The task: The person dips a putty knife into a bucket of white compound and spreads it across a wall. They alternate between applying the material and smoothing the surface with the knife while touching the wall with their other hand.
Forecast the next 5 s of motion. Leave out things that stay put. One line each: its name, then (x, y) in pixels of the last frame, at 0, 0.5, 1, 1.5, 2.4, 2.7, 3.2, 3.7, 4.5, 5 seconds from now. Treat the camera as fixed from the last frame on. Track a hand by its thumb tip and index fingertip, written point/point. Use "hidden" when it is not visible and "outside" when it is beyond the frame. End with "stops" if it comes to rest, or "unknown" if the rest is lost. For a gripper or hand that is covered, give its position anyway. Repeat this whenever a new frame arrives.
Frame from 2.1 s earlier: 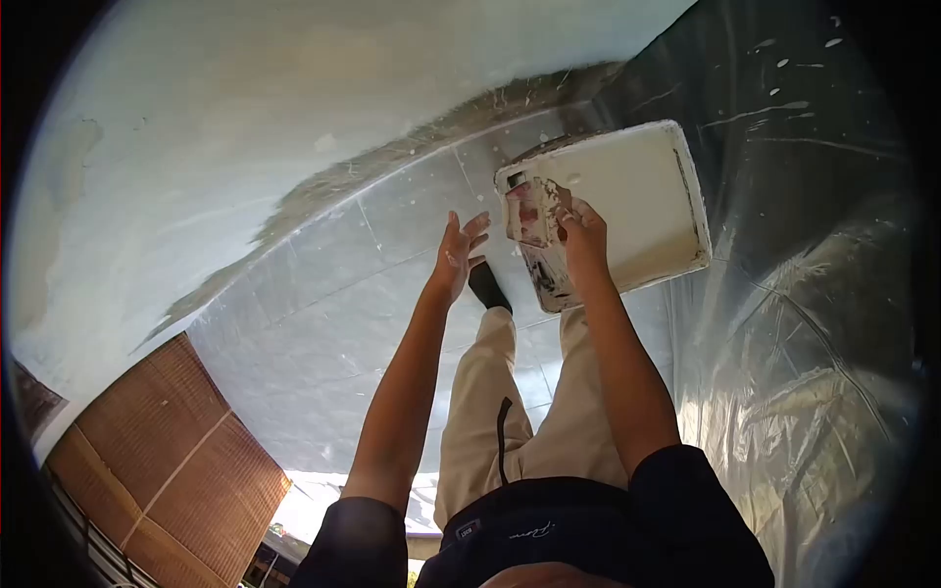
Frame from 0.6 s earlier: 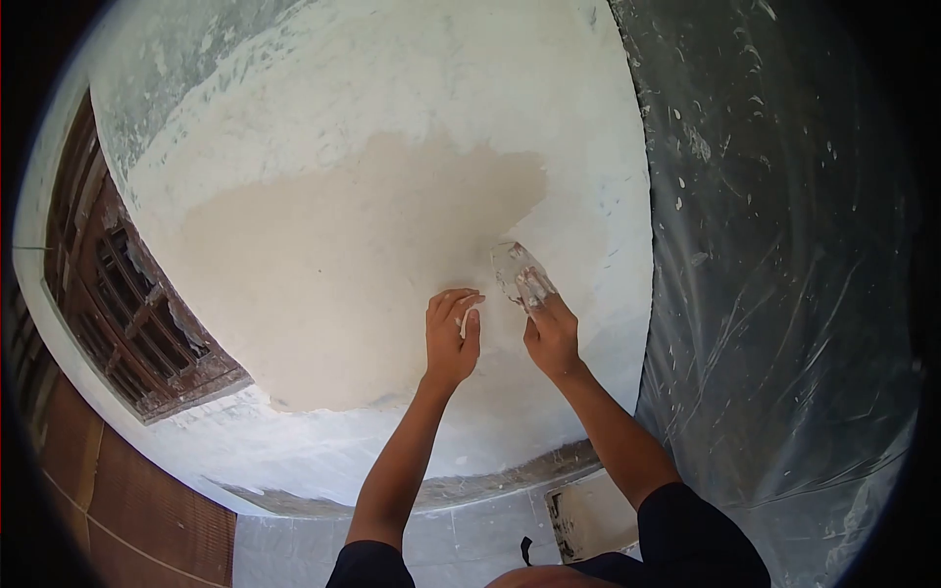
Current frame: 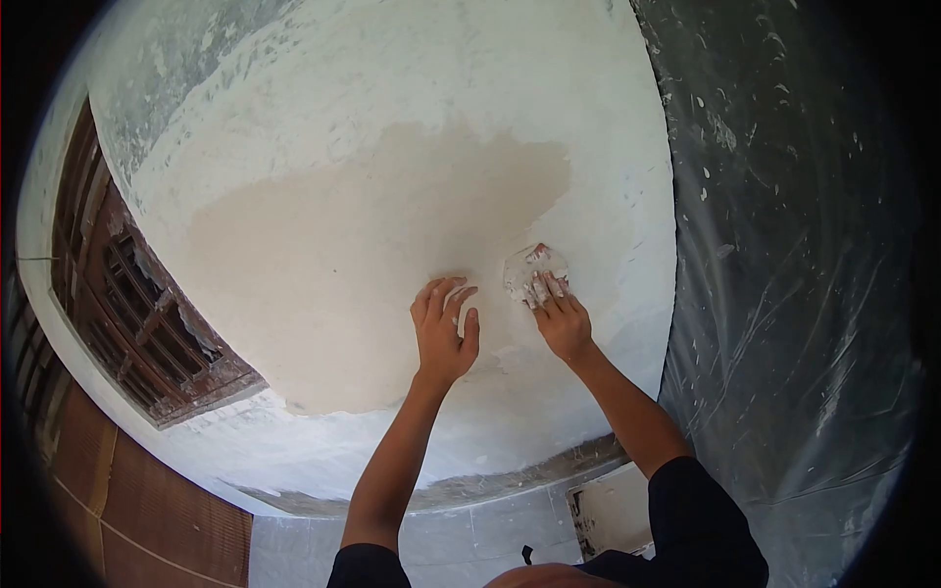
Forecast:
red putty knife caked with white compound: (535, 273) (529, 236) (577, 210) (523, 225) (572, 171) (577, 177) (593, 210) (532, 228) (590, 200) (550, 225)
left hand: (471, 311)/(474, 291) (522, 275)/(467, 217) (521, 278)/(467, 215) (523, 277)/(465, 215) (523, 277)/(481, 205) unknown
right hand: (538, 305)/(535, 296) (556, 244)/(545, 200) (596, 223)/(609, 183) (553, 231)/(554, 194) (593, 183)/(607, 151) (592, 189)/(601, 155) (612, 223)/(627, 196) (560, 235)/(556, 198) (612, 211)/(622, 180) (574, 232)/(572, 198)

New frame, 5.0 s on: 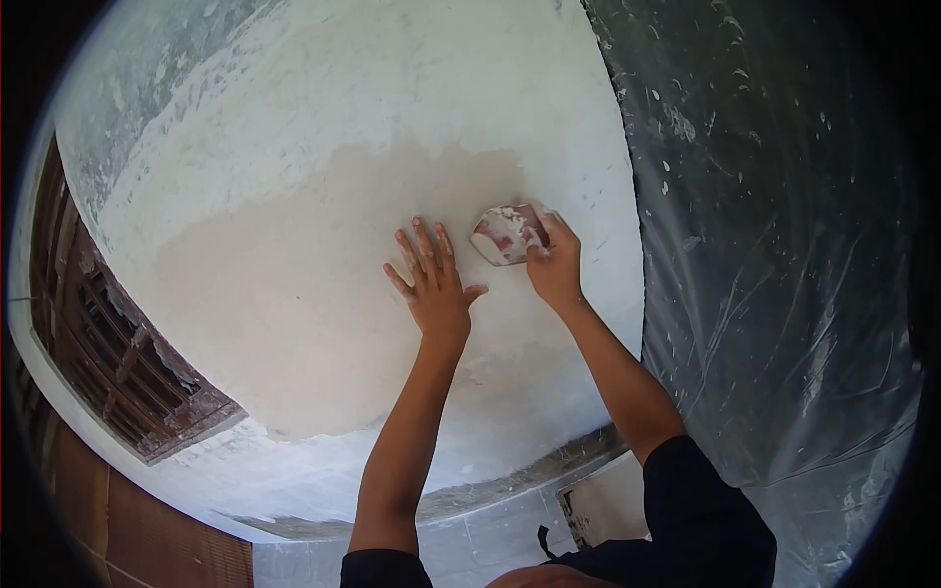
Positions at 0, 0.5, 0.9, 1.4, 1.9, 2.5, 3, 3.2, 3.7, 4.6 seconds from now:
red putty knife caked with white compound: (507, 234) (537, 207) (569, 210) (494, 242) (555, 213) (562, 240) (609, 357) (616, 403) (611, 467) (606, 554)
right hand: (532, 239)/(528, 205) (556, 220)/(571, 190) (580, 221)/(595, 198) (518, 249)/(516, 218) (566, 223)/(581, 199) (579, 247)/(587, 228) (622, 354)/(625, 341) (629, 400)/(632, 388) (621, 465)/(623, 458) (609, 555)/(610, 554)

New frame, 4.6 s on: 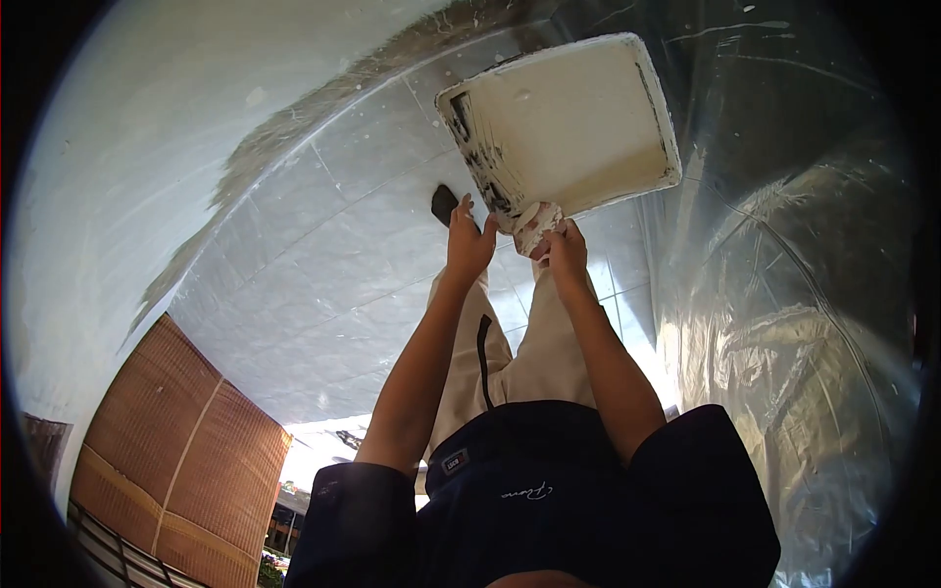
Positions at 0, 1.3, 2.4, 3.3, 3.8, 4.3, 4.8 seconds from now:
red putty knife caked with white compound: (538, 228) (534, 236) (531, 233) (515, 194) (503, 165) (496, 141) (485, 123)
left hand: (493, 215)/(465, 195) (488, 194)/(482, 183) (489, 200)/(492, 183) (475, 182)/(473, 163) (465, 167)/(459, 145) (438, 122)/(447, 112) (435, 117)/(445, 107)
right hand: (546, 233)/(545, 226) (543, 241)/(548, 243) (536, 243)/(548, 234) (523, 203)/(530, 200) (511, 169)/(518, 170) (502, 146)/(505, 146) (493, 131)/(499, 128)

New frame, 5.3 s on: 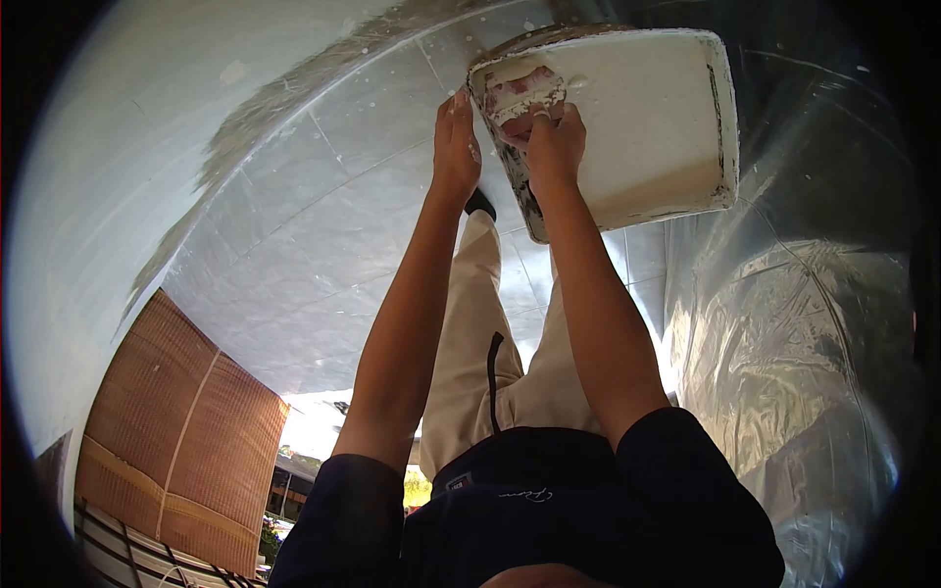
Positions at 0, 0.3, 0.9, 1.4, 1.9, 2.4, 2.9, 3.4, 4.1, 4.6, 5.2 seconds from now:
red putty knife caked with white compound: (525, 96) (524, 95) (524, 93) (536, 92) (562, 107) outside hidden hidden hidden hidden hidden
left hand: (456, 100)/(471, 90) (467, 96)/(479, 100) (470, 102)/(488, 101) (458, 112)/(473, 100) (454, 107)/(464, 86) outside unknown
right hand: (530, 109)/(532, 109) (532, 107)/(534, 103) (536, 100)/(535, 99) (546, 107)/(546, 101) (574, 130)/(575, 127) (694, 70)/(675, 25) unknown

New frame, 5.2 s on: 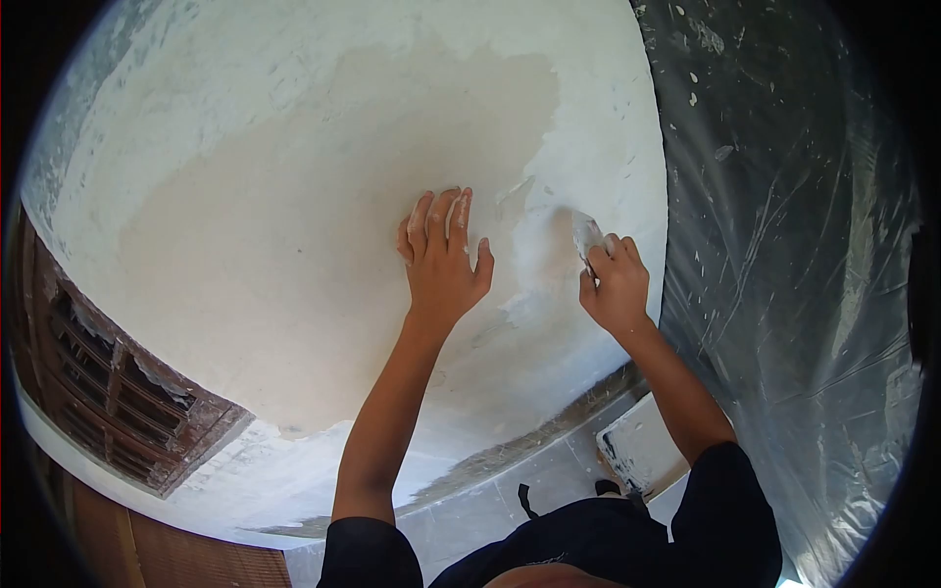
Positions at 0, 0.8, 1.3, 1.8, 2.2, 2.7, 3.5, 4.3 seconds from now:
red putty knife caked with white compound: (587, 240) (560, 160) (549, 168) (541, 198) (545, 202) (567, 158) (533, 205) (575, 157)
left hand: (478, 240)/(468, 193) (508, 244)/(456, 188) (509, 245)/(453, 193) unknown
right hand: (597, 271)/(594, 260) (581, 169)/(580, 135) (571, 171)/(571, 143) (562, 200)/(565, 166) (574, 199)/(575, 167) (584, 169)/(597, 135) (553, 210)/(553, 174) (592, 164)/(605, 135)

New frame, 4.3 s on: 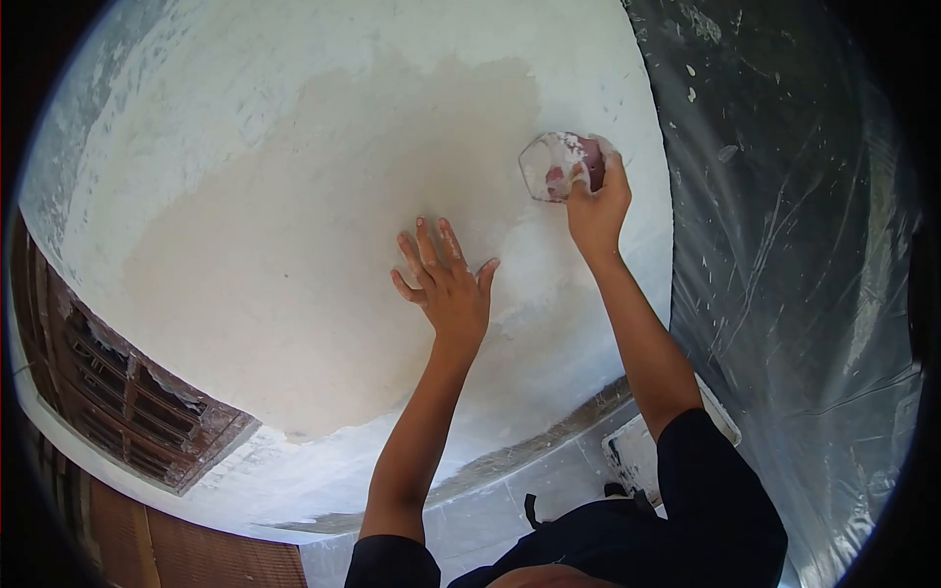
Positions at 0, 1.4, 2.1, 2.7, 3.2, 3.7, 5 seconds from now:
red putty knife caked with white compound: (560, 166) (575, 158) (585, 173) (535, 180) (589, 216) (629, 317) (620, 475)
right hand: (580, 172)/(592, 141) (593, 162)/(602, 133) (593, 183)/(607, 153) (556, 180)/(559, 151) (607, 216)/(613, 195) (644, 316)/(646, 307) (608, 485)/(613, 473)

